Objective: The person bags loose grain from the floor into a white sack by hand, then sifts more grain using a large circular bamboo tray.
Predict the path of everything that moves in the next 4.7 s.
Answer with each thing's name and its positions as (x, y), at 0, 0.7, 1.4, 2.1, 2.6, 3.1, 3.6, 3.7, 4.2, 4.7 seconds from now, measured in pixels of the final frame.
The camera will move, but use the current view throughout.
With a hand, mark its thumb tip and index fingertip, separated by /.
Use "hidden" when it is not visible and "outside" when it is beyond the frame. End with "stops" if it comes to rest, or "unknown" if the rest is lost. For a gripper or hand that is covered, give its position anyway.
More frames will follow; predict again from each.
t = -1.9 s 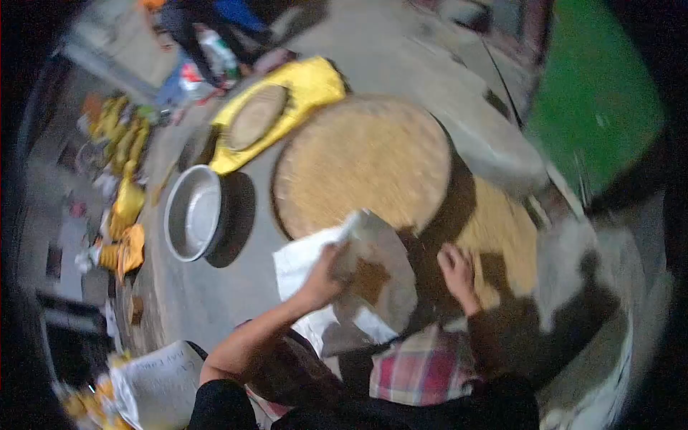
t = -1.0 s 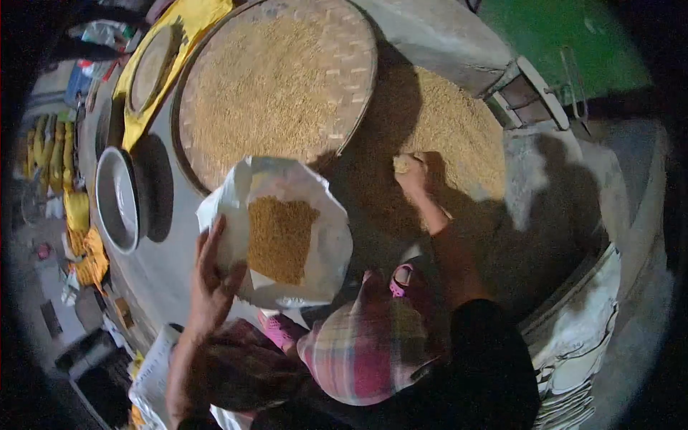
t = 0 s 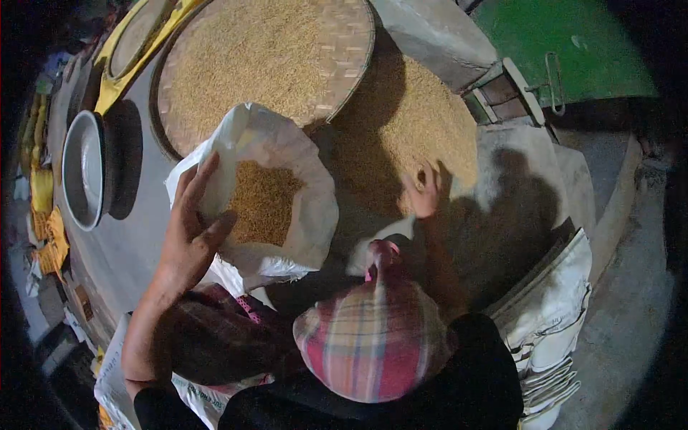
white woven sack with red print: (258, 200) (258, 188) (230, 203) (255, 177) (257, 173) (265, 169) (266, 169) (266, 171) (263, 174) (249, 198)
left hand: (229, 217)/(219, 156) (228, 215)/(215, 156) (229, 211)/(214, 154) (228, 214)/(217, 160) (230, 214)/(219, 157) (235, 208)/(224, 152) (236, 205)/(225, 153) (235, 208)/(223, 155) (226, 216)/(219, 160) (223, 230)/(214, 170)
right hand: (406, 177)/(426, 162) (374, 151)/(389, 136) (250, 225)/(242, 217) (356, 87)/(367, 74) (398, 79)/(402, 63) (369, 76)/(375, 56) (394, 106)/(405, 97) (408, 83)/(431, 75) (370, 155)/(375, 130) (382, 133)/(380, 123)

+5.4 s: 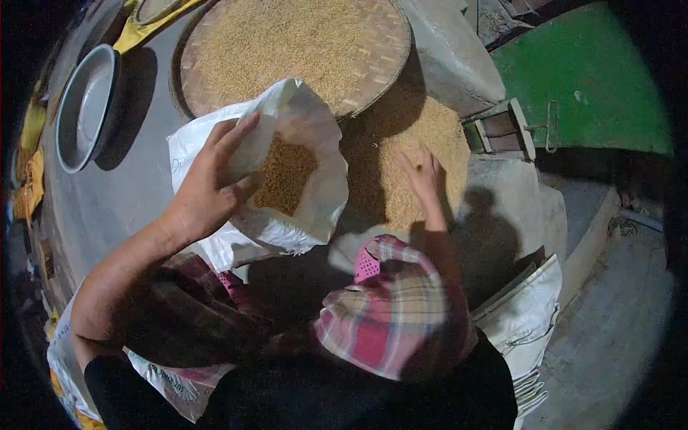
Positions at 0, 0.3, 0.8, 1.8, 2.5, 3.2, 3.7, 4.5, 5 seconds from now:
white woven sack with red print: (267, 174) (274, 168) (263, 173) (280, 170) (274, 168) (283, 164) (285, 163) (263, 172) (240, 193)
left hand: (250, 180)/(259, 118) (262, 177)/(267, 115) (267, 167)/(270, 104) (267, 171)/(272, 110) (274, 162)/(277, 100) (264, 173)/(268, 110) (256, 174)/(258, 115) (270, 169)/(275, 111) (227, 202)/(247, 142)
right hand: (399, 159)/(426, 142) (378, 180)/(392, 162) (401, 154)/(414, 151) (371, 197)/(399, 176) (391, 144)/(389, 136) (374, 140)/(389, 125) (383, 142)/(394, 131) (330, 146)/(329, 124) (342, 159)/(351, 164)

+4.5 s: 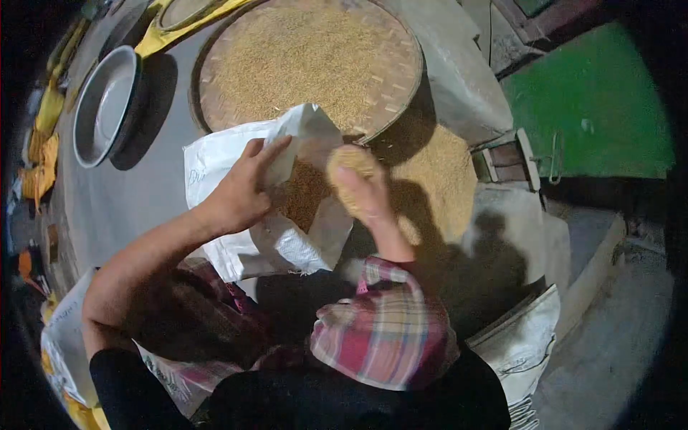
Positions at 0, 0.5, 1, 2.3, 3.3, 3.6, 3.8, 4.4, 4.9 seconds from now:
white woven sack with red print: (273, 193) (253, 210) (117, 210) (192, 167) stops
left hand: (279, 193)/(287, 139) (238, 220)/(259, 166) (43, 245)/(41, 194) (331, 252)/(363, 206) (320, 225)/(309, 180) (323, 222)/(314, 177) (324, 223)/(311, 181) stops
right hand: (337, 174)/(338, 153) (349, 186)/(357, 190) (124, 197)/(145, 188) (421, 208)/(430, 198) (393, 136)/(407, 128) (391, 146)/(400, 144) (443, 137)/(459, 142) (431, 147)/(435, 146) (390, 147)/(400, 140)

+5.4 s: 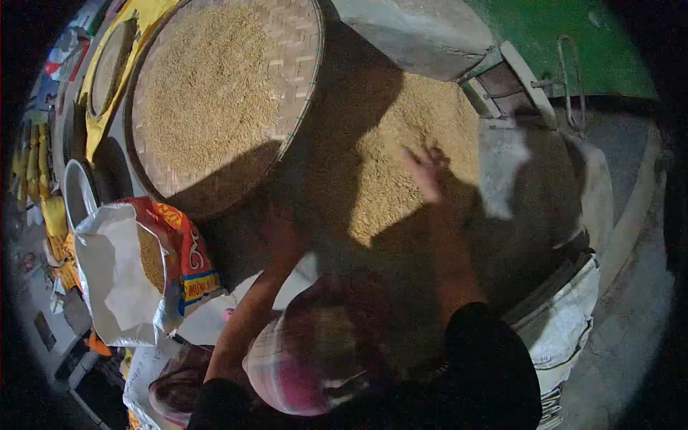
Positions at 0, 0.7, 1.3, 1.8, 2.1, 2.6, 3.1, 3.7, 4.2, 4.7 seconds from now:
left hand: (316, 223)/(286, 194) (353, 178)/(351, 177) (271, 212)/(274, 192) (76, 279)/(85, 254) (83, 288)/(93, 262) (242, 284)/(242, 259) (341, 239)/(325, 211) (348, 198)/(343, 198) (334, 197)/(329, 186) (103, 287)/(102, 265)
right hand: (401, 153)/(420, 143) (378, 173)/(363, 166) (347, 151)/(326, 135) (78, 249)/(83, 235) (108, 251)/(120, 240) (379, 239)/(393, 208) (362, 219)/(385, 188) (359, 196)/(362, 184) (354, 196)/(348, 182) (122, 250)/(124, 221)

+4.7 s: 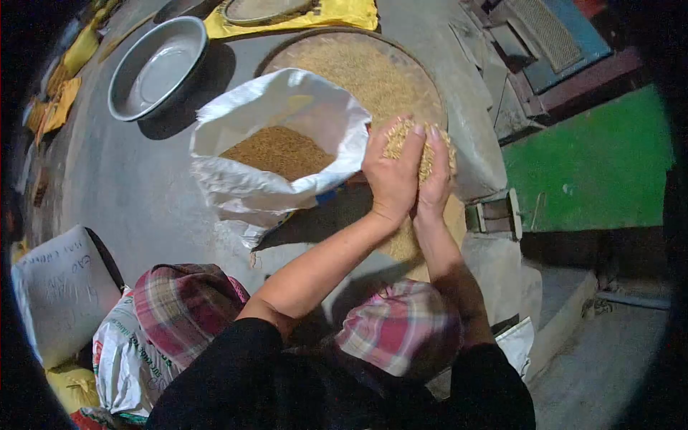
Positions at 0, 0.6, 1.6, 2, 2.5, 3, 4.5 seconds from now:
left hand: (417, 133)/(407, 123) (279, 97)/(293, 99) (360, 274)/(371, 249) (358, 245)/(352, 223) (403, 214)/(397, 222) (457, 205)/(451, 195) (360, 264)/(370, 243)
right hand: (434, 139)/(426, 130) (315, 114)/(324, 121) (393, 229)/(404, 223) (415, 193)/(420, 196) (405, 222)/(401, 218) (462, 205)/(458, 198) (420, 247)/(431, 239)

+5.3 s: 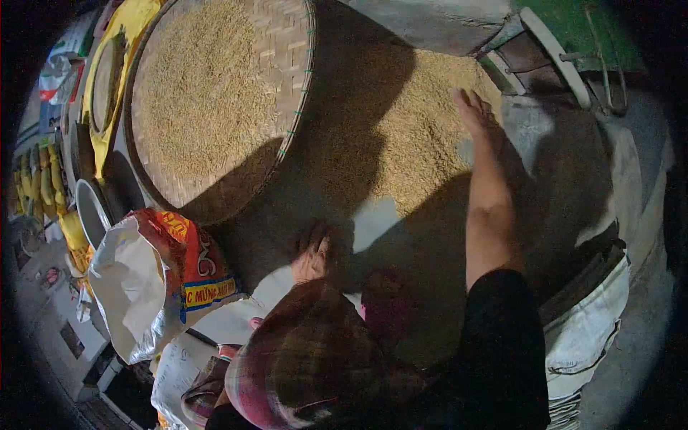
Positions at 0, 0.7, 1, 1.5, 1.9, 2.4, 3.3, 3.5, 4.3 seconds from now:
left hand: (330, 247)/(318, 222) (341, 184)/(346, 182) (347, 198)/(353, 190) (103, 317)/(104, 297) (108, 302)/(123, 288) (128, 323)/(139, 312) (298, 298)/(282, 268) (343, 277)/(336, 247) (364, 209)/(351, 187)
right hand: (453, 95)/(469, 89) (359, 174)/(355, 162) (375, 200)/(370, 181) (102, 288)/(101, 255) (147, 229)/(158, 218) (163, 227)/(173, 214) (422, 193)/(441, 172) (414, 211)/(433, 192) (360, 182)/(367, 174)

